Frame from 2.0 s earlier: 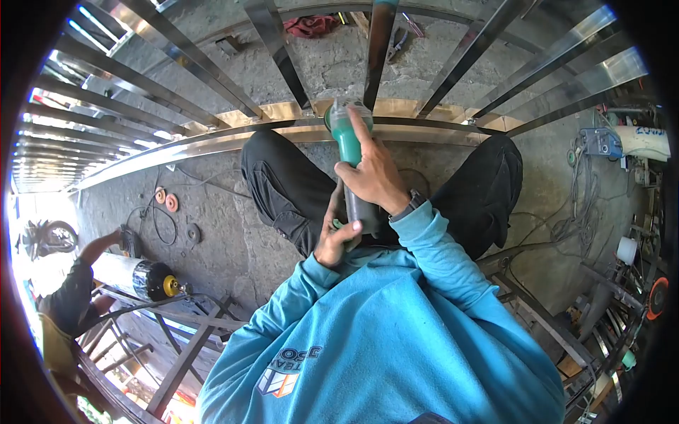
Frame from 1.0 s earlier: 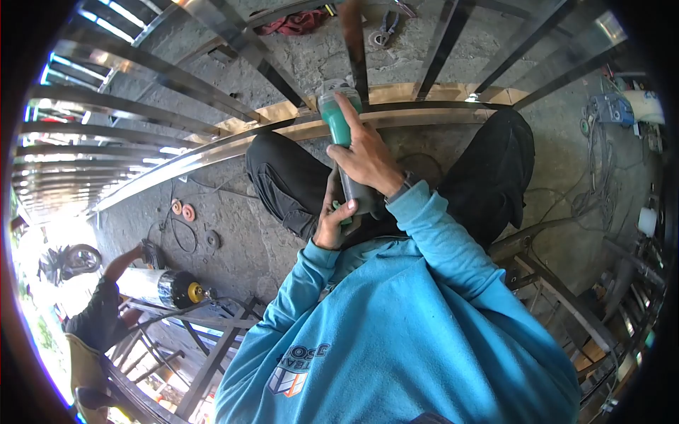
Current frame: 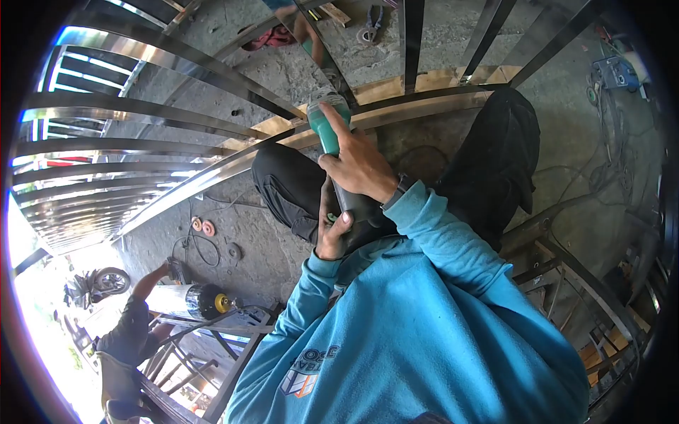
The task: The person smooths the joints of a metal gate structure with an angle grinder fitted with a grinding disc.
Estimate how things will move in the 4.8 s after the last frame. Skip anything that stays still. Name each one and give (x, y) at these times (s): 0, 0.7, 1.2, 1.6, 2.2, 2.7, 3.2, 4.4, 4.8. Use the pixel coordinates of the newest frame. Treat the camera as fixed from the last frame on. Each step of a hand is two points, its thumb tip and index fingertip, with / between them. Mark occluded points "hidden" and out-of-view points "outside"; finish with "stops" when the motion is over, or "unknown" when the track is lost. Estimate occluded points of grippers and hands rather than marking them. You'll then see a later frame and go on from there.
green and black angle grinder: (342, 157) (346, 154) (341, 173) (344, 158) (337, 177) (344, 175) (375, 139) (372, 146) (364, 149)
green polishing compound bar: (331, 218) (347, 221) (340, 245) (341, 223) (335, 251) (300, 200) (346, 157) (342, 160) (333, 158)
left hand: (347, 214)/(331, 174) (367, 215)/(344, 178) (355, 245)/(343, 201) (359, 220)/(342, 181) (358, 256)/(337, 197) (315, 192)/(317, 181) (363, 142)/(364, 136) (359, 147)/(361, 135) (343, 142)/(352, 135)
right hand: (326, 161)/(328, 103) (336, 161)/(333, 104) (332, 186)/(329, 126) (335, 162)/(334, 106) (328, 189)/(353, 137) (352, 209)/(354, 172) (393, 167)/(390, 132) (382, 172)/(385, 137) (368, 174)/(374, 139)

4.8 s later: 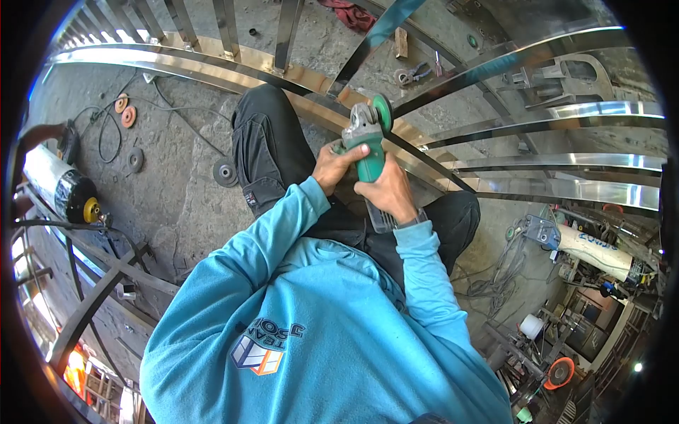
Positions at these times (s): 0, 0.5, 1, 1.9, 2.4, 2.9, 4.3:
green and black angle grinder: (370, 163) (393, 207) (383, 181) (375, 171) (363, 158) (376, 197) (364, 157)
green polishing compound bar: (338, 149) (355, 191) (349, 175) (344, 167) (334, 152) (346, 188) (314, 200)
left hand: (366, 147)/(364, 145) (380, 202)/(381, 201) (369, 172)/(374, 179) (362, 160)/(368, 170) (349, 136)/(363, 147) (363, 187)/(374, 193) (348, 205)/(337, 164)
right hand: (360, 185)/(380, 162) (385, 229)/(402, 208) (377, 204)/(394, 178) (368, 194)/(387, 172) (349, 177)/(375, 159) (360, 223)/(385, 192) (370, 135)/(354, 137)

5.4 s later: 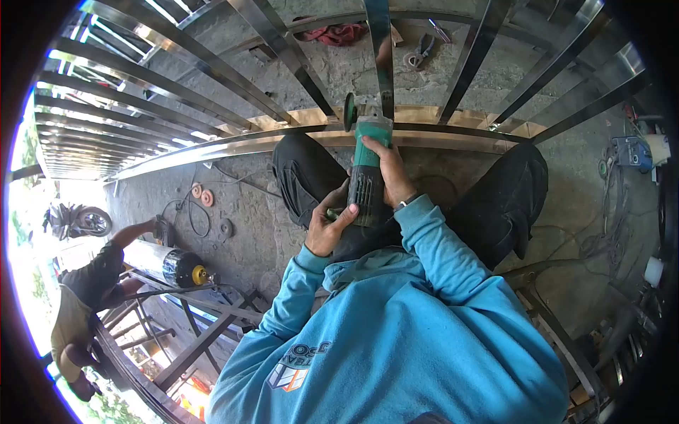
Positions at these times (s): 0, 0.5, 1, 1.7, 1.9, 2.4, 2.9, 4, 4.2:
green and black angle grinder: (369, 159) (359, 157) (358, 160) (393, 189) (406, 191) (408, 195) (405, 198) stops
green polishing compound bar: (331, 215) (322, 212) (322, 216) (322, 192) (322, 185) (322, 167) (365, 148) stops
left hand: (357, 207)/(350, 182) (348, 202)/(342, 181) (346, 206)/(340, 189) (391, 266)/(380, 223) (399, 266)/(396, 227) (328, 171)/(330, 155) (376, 153)/(365, 135) (373, 160)/(363, 147) (375, 162)/(374, 152)
right hand: (364, 139)/(364, 141) (356, 134)/(351, 140) (354, 136)/(349, 145) (389, 176)/(384, 168) (402, 181)/(395, 174) (403, 183)/(397, 180) (397, 187)/(395, 175) stops

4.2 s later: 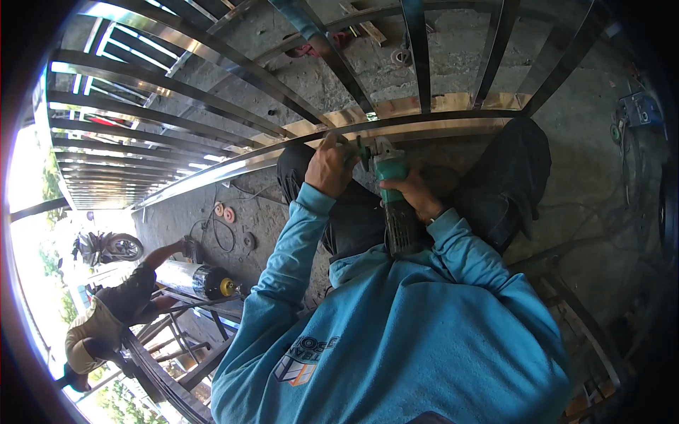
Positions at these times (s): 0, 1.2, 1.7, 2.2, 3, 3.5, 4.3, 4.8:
green and black angle grinder: (394, 192) (390, 186) (408, 194) (404, 193) (371, 159) (363, 162) (348, 153) (335, 155)
green polishing compound bar: (346, 152) (363, 252) (386, 261) (382, 245) (377, 220) (364, 211) (349, 207) (334, 208)
left hand: (359, 160)/(356, 150) (391, 264)/(384, 224) (400, 266)/(397, 236) (398, 266)/(400, 239) (387, 225)/(378, 188) (361, 210)/(375, 188) (346, 204)/(356, 175) (337, 206)/(330, 178)
right hand: (381, 185)/(384, 170) (393, 172)/(378, 179) (415, 182)/(408, 193) (412, 179)/(410, 187) (364, 153)/(372, 150) (353, 158)/(366, 144) (342, 140)/(358, 135) (337, 130)/(343, 144)

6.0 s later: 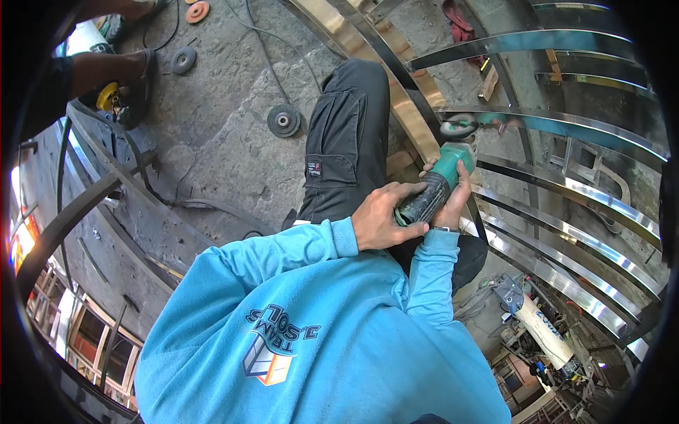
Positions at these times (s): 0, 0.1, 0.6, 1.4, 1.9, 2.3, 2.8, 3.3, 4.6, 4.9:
green and black angle grinder: (445, 173) (446, 174) (445, 176) (447, 197) (454, 230) (457, 189) (446, 185) (418, 128) stops
green polishing compound bar: (400, 217) (399, 216) (401, 222) (406, 244) (417, 269) (419, 231) (405, 234) (373, 184) (369, 169) (364, 170)
left hand: (423, 231)/(421, 185) (422, 231)/(420, 185) (429, 233)/(423, 189) (433, 265)/(427, 216) (427, 290)/(444, 247) (444, 244)/(436, 198) (435, 245)/(424, 198) (413, 188)/(392, 142) (408, 177)/(387, 140) (403, 175)/(381, 138)
right hand: (461, 161)/(441, 156) (463, 162)/(442, 158) (462, 159)/(441, 156) (458, 177)/(436, 177) (462, 214)/(440, 209) (465, 165)/(447, 159) (446, 164)/(430, 161) (419, 103)/(405, 102) (429, 102)/(414, 100) (424, 100)/(415, 99)

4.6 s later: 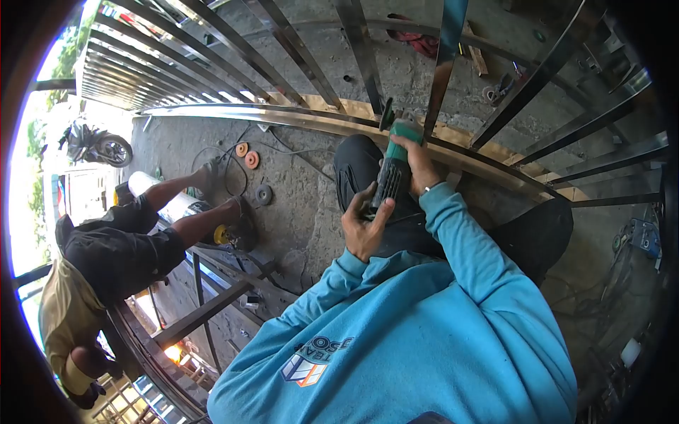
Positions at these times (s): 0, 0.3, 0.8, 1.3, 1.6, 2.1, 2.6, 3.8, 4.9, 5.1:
green and black angle grinder: (397, 158) (397, 157) (404, 178) (399, 160) (394, 151) (403, 164) (473, 199) (425, 165) (433, 188) (421, 170)
green polishing compound bar: (366, 210) (367, 212) (377, 236) (374, 217) (363, 201) (375, 218) (451, 242) (416, 194) (423, 225) (414, 204)
left hand: (391, 200)/(375, 184) (389, 200)/(373, 185) (404, 227)/(385, 210) (400, 206)/(380, 187) (386, 189)/(373, 175) (397, 214)/(384, 192) (471, 251)/(451, 194) (442, 201)/(407, 151) (448, 236)/(418, 179) (442, 215)/(410, 162)
right hand: (396, 134)/(395, 138) (395, 134)/(397, 136) (403, 156)/(396, 167) (398, 136)/(392, 149) (393, 124)/(391, 133) (392, 143)/(398, 140) (461, 197)/(481, 153) (416, 162)/(428, 114) (428, 189)/(441, 138) (416, 173)/(429, 124)

